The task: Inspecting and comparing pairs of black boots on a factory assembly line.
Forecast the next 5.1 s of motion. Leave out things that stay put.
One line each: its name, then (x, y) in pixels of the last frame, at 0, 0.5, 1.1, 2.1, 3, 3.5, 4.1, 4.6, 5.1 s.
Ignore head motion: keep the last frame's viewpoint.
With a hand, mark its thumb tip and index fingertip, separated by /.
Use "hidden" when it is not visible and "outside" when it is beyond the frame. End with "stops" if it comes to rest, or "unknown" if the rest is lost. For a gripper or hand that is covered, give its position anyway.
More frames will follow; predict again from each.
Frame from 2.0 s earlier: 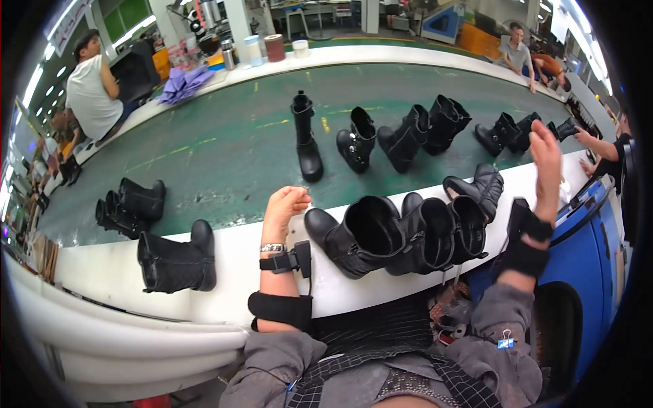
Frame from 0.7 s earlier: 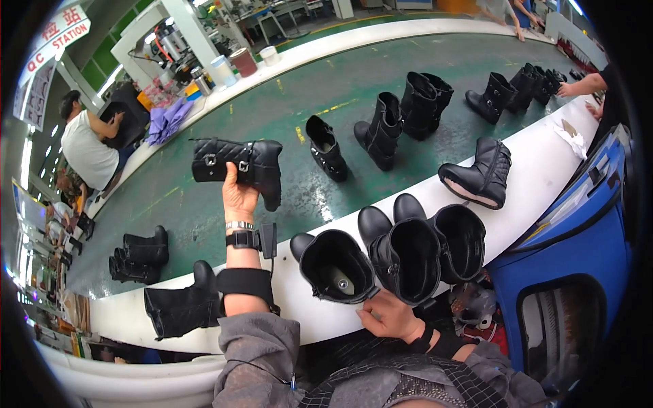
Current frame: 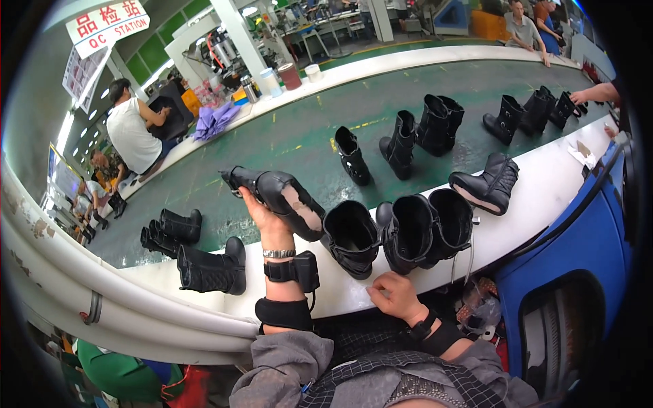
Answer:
black quilted boot with silver buckles: (273, 197) (275, 138) (513, 88) (537, 93) (578, 138) stops
black quilted boot with silver buckles: (351, 156) (351, 156) (351, 156) (351, 156) (351, 156) (351, 156) (351, 156) (351, 156) (303, 155)
left hand: (234, 190)/(259, 175) (213, 141)/(270, 98) (251, 191)/(267, 182) (232, 217)/(245, 215) (242, 232)/(251, 222) (245, 210)/(256, 207) (257, 193)/(264, 187) (337, 172)/(309, 163) (305, 150)/(307, 154)
right hand: (370, 289)/(376, 290) (331, 287)/(416, 149) (518, 120)/(512, 123) (535, 113)/(531, 119) (565, 144)/(577, 158) (566, 105)/(573, 111) (477, 359)/(440, 321) (358, 299)/(365, 283) (358, 298)/(364, 271)

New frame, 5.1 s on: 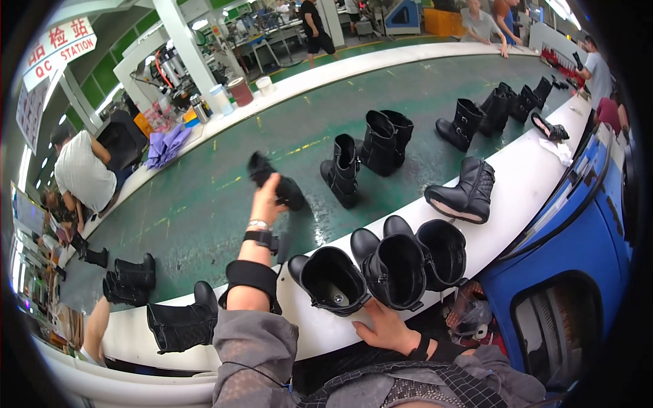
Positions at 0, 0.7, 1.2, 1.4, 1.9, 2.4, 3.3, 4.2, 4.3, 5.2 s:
black quilted boot with silver buckles: (276, 184) (252, 250) (249, 296) (247, 303) (252, 303) (256, 296) (269, 231) stops
black quilted boot with side zipper: (185, 322) (185, 322) (185, 322) (185, 322) (185, 322) (185, 322) hidden (192, 313) (192, 313) (249, 319)
tall black quilted boot with side zipper: (329, 279) (329, 279) (329, 279) (329, 279) (329, 279) (329, 279) (329, 279) (333, 279) (335, 278) (311, 283)
left hand: (273, 173)/(275, 176) (223, 271)/(234, 247) (234, 308)/(256, 283) (239, 314)/(247, 291) (249, 315)/(248, 295) (255, 305)/(255, 288) (290, 302)/(266, 281) (215, 308)/(211, 320) (217, 304)/(204, 313) (258, 321)/(262, 303)
right hand: (357, 326)/(358, 297) (360, 321)/(360, 295) (360, 318)/(361, 290) (361, 316)/(362, 289) (362, 316)/(362, 291) (361, 319)/(360, 292) (354, 318)/(362, 285) (341, 313)/(355, 277) (337, 311)/(351, 273) (315, 297)/(310, 278)

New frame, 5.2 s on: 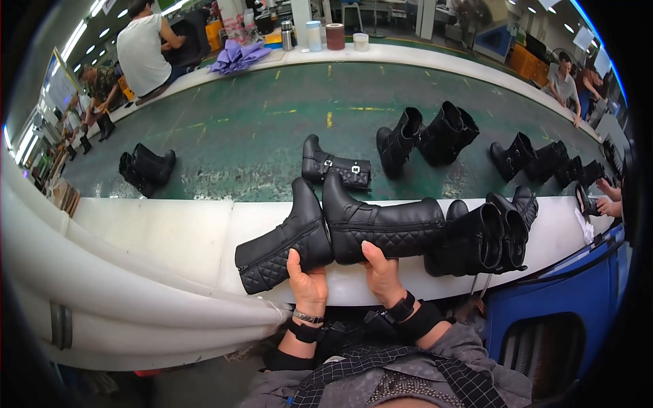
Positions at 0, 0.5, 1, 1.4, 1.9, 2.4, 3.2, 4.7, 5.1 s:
black quilted boot with side zipper: (289, 243) (289, 240) (294, 242) (300, 242) (319, 245) (328, 249) (393, 191) (485, 35) (485, 38)
tall black quilted boot with side zipper: (380, 224) (379, 221) (383, 223) (394, 228) (423, 232) (435, 227) stops
left hand: (290, 251)/(298, 234) (295, 253)/(302, 236) (294, 258)/(301, 237) (295, 258)/(302, 235) (294, 257)/(308, 238) (296, 268)/(305, 234) (342, 202)/(342, 162) (481, 46)/(468, 32) (479, 48)/(472, 40)
right hand: (366, 244)/(365, 225) (370, 246)/(369, 221) (371, 253)/(369, 222) (373, 256)/(376, 225) (393, 262)/(403, 246) (402, 299)/(395, 286) (495, 309)/(499, 217) (505, 102)/(513, 53) (510, 95)/(506, 52)

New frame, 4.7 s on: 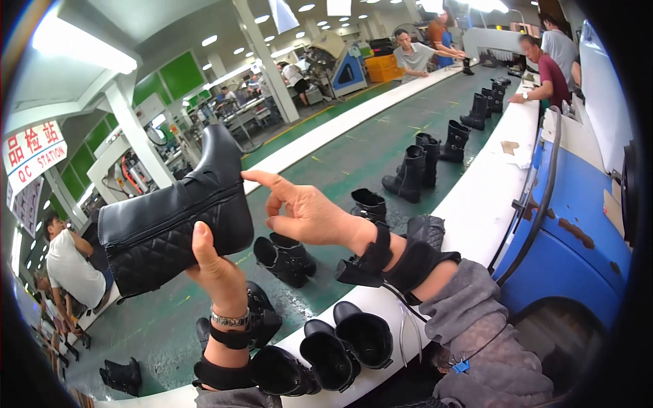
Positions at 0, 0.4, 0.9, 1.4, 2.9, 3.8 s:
black quilted boot with side zipper: (182, 224) (188, 220) (191, 206) (198, 209) (207, 215) (229, 249)
left hand: (196, 226)/(190, 212) (202, 223)/(200, 212) (208, 231)/(196, 210) (212, 234)/(203, 212) (214, 227)/(214, 215) (221, 244)/(233, 239)
right hand: (276, 225)/(248, 171) (276, 214)/(250, 171) (290, 221)/(252, 173) (297, 225)/(262, 173) (301, 246)/(274, 188) (313, 263)/(282, 221)

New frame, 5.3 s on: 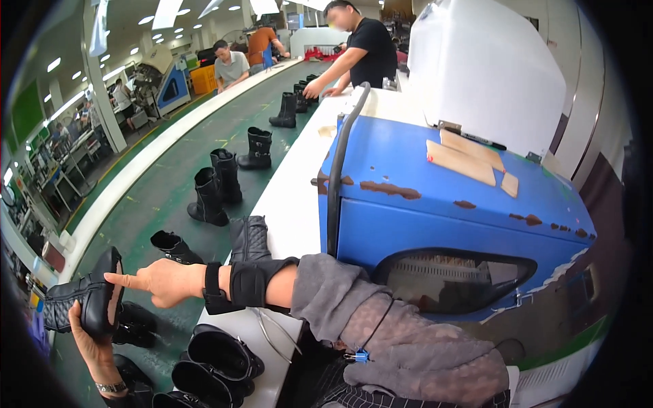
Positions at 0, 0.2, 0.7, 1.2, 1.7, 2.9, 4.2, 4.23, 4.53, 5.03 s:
black quilted boot with side zipper: (87, 300) (88, 303) (90, 306) (95, 301) (85, 288) (101, 273) (101, 284) (102, 285) (105, 290) (105, 295)
left hand: (75, 301)/(86, 294) (76, 305)/(86, 299) (80, 307)/(92, 301) (84, 302)/(91, 298) (80, 284)/(89, 282) (90, 268)/(102, 266) (92, 282)/(101, 280) (93, 283)/(102, 282) (97, 289)/(104, 288) (99, 295)/(106, 292)
right hand: (158, 293)/(107, 270) (160, 297)/(109, 276) (160, 300)/(113, 281) (127, 266)/(110, 234) (119, 255)/(109, 240) (140, 249)/(128, 231) (131, 257)/(130, 243) (131, 258)/(131, 244) (134, 266)/(133, 249) (136, 269)/(135, 244)

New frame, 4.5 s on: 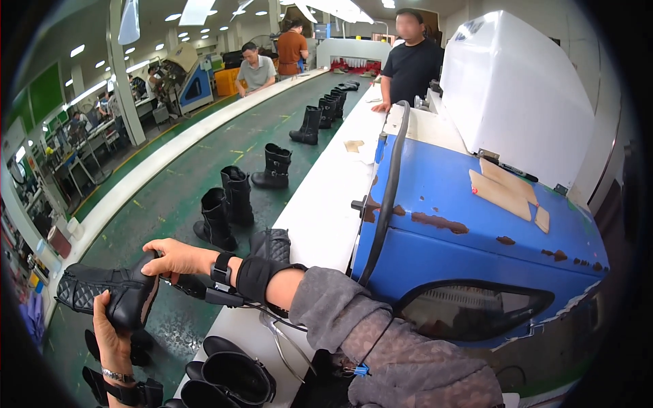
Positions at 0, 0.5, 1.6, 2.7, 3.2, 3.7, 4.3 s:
black quilted boot with side zipper: (112, 291) (112, 296) (108, 291) (111, 358) (113, 357) (97, 313) (114, 284)
left hand: (103, 289)/(111, 288) (105, 295)/(113, 293) (96, 288)/(110, 285) (137, 391)/(150, 377) (140, 395)/(151, 378) outside/(145, 394) outside
right hand: (146, 270)/(145, 250) (148, 275)/(148, 246) (140, 280)/(144, 246) (137, 346)/(105, 280) (125, 338)/(107, 294) (120, 290)/(119, 237) (164, 251)/(163, 213)

